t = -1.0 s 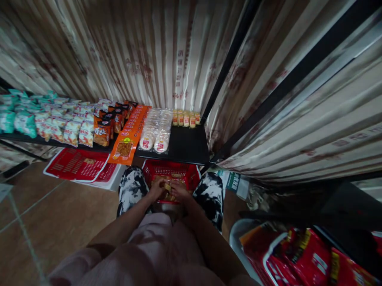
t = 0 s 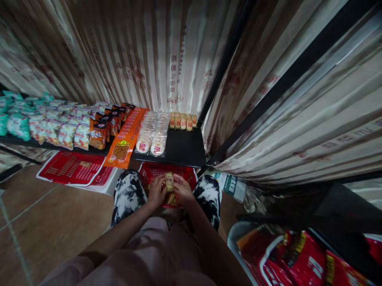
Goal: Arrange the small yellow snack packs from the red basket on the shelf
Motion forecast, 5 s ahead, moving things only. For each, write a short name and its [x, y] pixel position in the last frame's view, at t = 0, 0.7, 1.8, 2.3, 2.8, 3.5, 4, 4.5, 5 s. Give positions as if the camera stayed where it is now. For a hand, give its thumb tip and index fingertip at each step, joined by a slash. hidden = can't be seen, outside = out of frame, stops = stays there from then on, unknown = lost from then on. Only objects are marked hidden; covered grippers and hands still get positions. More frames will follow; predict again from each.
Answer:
small yellow snack pack: [169, 182] [173, 179] [177, 184] [176, 178] [174, 175] [176, 167] [180, 157] [190, 141] [197, 134]
left hand: [164, 188]/[169, 180] [165, 185]/[172, 179] [169, 185]/[174, 180] [171, 183]/[172, 177] [169, 178]/[171, 174] [172, 163]/[173, 161] [179, 153]/[181, 150] [188, 142]/[187, 134] [192, 138]/[196, 135]
right hand: [171, 183]/[173, 176] [174, 181]/[174, 176] [178, 178]/[175, 175] [182, 167]/[177, 175] [179, 170]/[177, 172] [178, 173]/[177, 165] [179, 163]/[181, 157] [191, 149]/[192, 142] [195, 138]/[201, 134]

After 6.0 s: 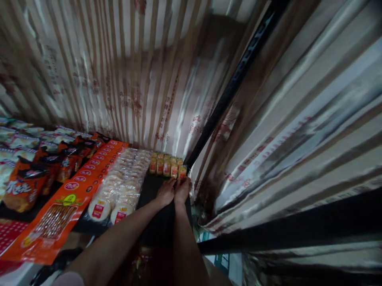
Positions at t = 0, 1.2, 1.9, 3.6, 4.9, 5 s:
left hand: [172, 188]/[176, 181] [172, 194]/[177, 189] [166, 222]/[168, 221] outside outside outside
right hand: [181, 179]/[183, 177] [180, 188]/[177, 182] [169, 212]/[165, 207] unknown

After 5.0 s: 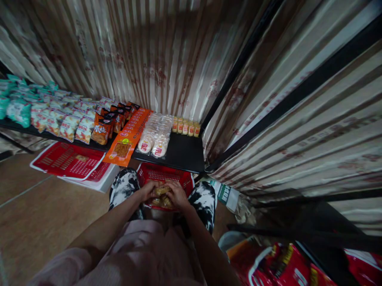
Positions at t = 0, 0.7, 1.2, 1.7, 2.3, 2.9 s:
small yellow snack pack: [161, 191] [165, 185] [170, 182] [175, 180] [177, 168] [179, 159]
left hand: [159, 189]/[162, 185] [162, 180]/[166, 187] [165, 180]/[168, 183] [173, 182]/[174, 183] [179, 171]/[179, 171] [175, 163]/[175, 161]
right hand: [169, 193]/[163, 186] [170, 187]/[168, 182] [174, 183]/[175, 179] [177, 176]/[178, 172] [177, 173]/[177, 171] [180, 163]/[180, 161]

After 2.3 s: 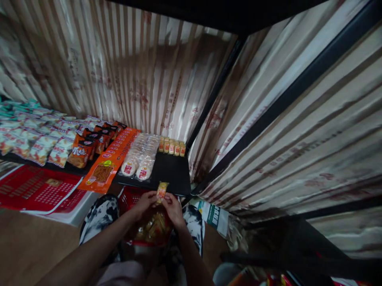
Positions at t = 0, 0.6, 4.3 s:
small yellow snack pack: [161, 191] [164, 180] [160, 149]
left hand: [162, 197]/[163, 196] [160, 186]/[159, 184] unknown
right hand: [161, 199]/[161, 195] [164, 186]/[165, 184] unknown

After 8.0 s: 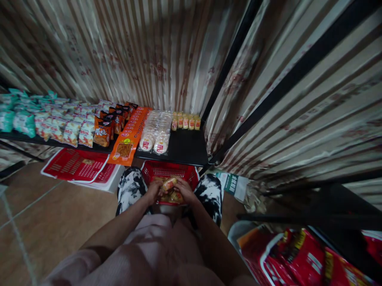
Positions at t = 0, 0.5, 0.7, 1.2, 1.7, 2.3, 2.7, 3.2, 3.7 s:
small yellow snack pack: [169, 185] [169, 181] [171, 178] [175, 171] [179, 164] [184, 149] [185, 142] [185, 131] [184, 127]
left hand: [163, 184]/[164, 184] [163, 176]/[165, 178] [164, 173]/[166, 174] [173, 168]/[172, 166] [177, 162]/[178, 159] [182, 151]/[182, 148] [183, 145]/[183, 142] [184, 137]/[185, 134] [183, 132]/[182, 130]
right hand: [172, 183]/[171, 179] [176, 179]/[174, 177] [177, 177]/[176, 176] [179, 173]/[178, 174] [178, 170]/[179, 167] [184, 155]/[185, 151] [185, 148]/[185, 144] [184, 138]/[185, 135] [184, 133]/[184, 131]

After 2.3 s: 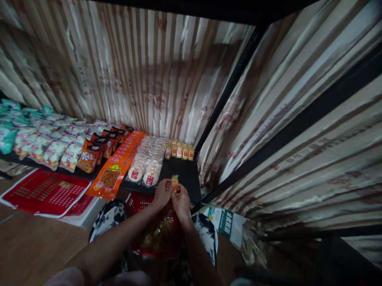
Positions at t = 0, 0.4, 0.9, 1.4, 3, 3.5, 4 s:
small yellow snack pack: [175, 184] [176, 175] [177, 162] [176, 157] [174, 154] stops
left hand: [172, 186]/[173, 183] [173, 178]/[174, 174] [176, 169]/[177, 165] [175, 162]/[175, 159] [177, 166]/[181, 161] [178, 172]/[182, 170] [170, 187]/[173, 186]
right hand: [174, 190]/[176, 185] [176, 181]/[176, 176] [176, 169]/[177, 165] [177, 163]/[176, 160] [175, 165]/[173, 160] [175, 174]/[173, 169] [171, 187]/[167, 182]

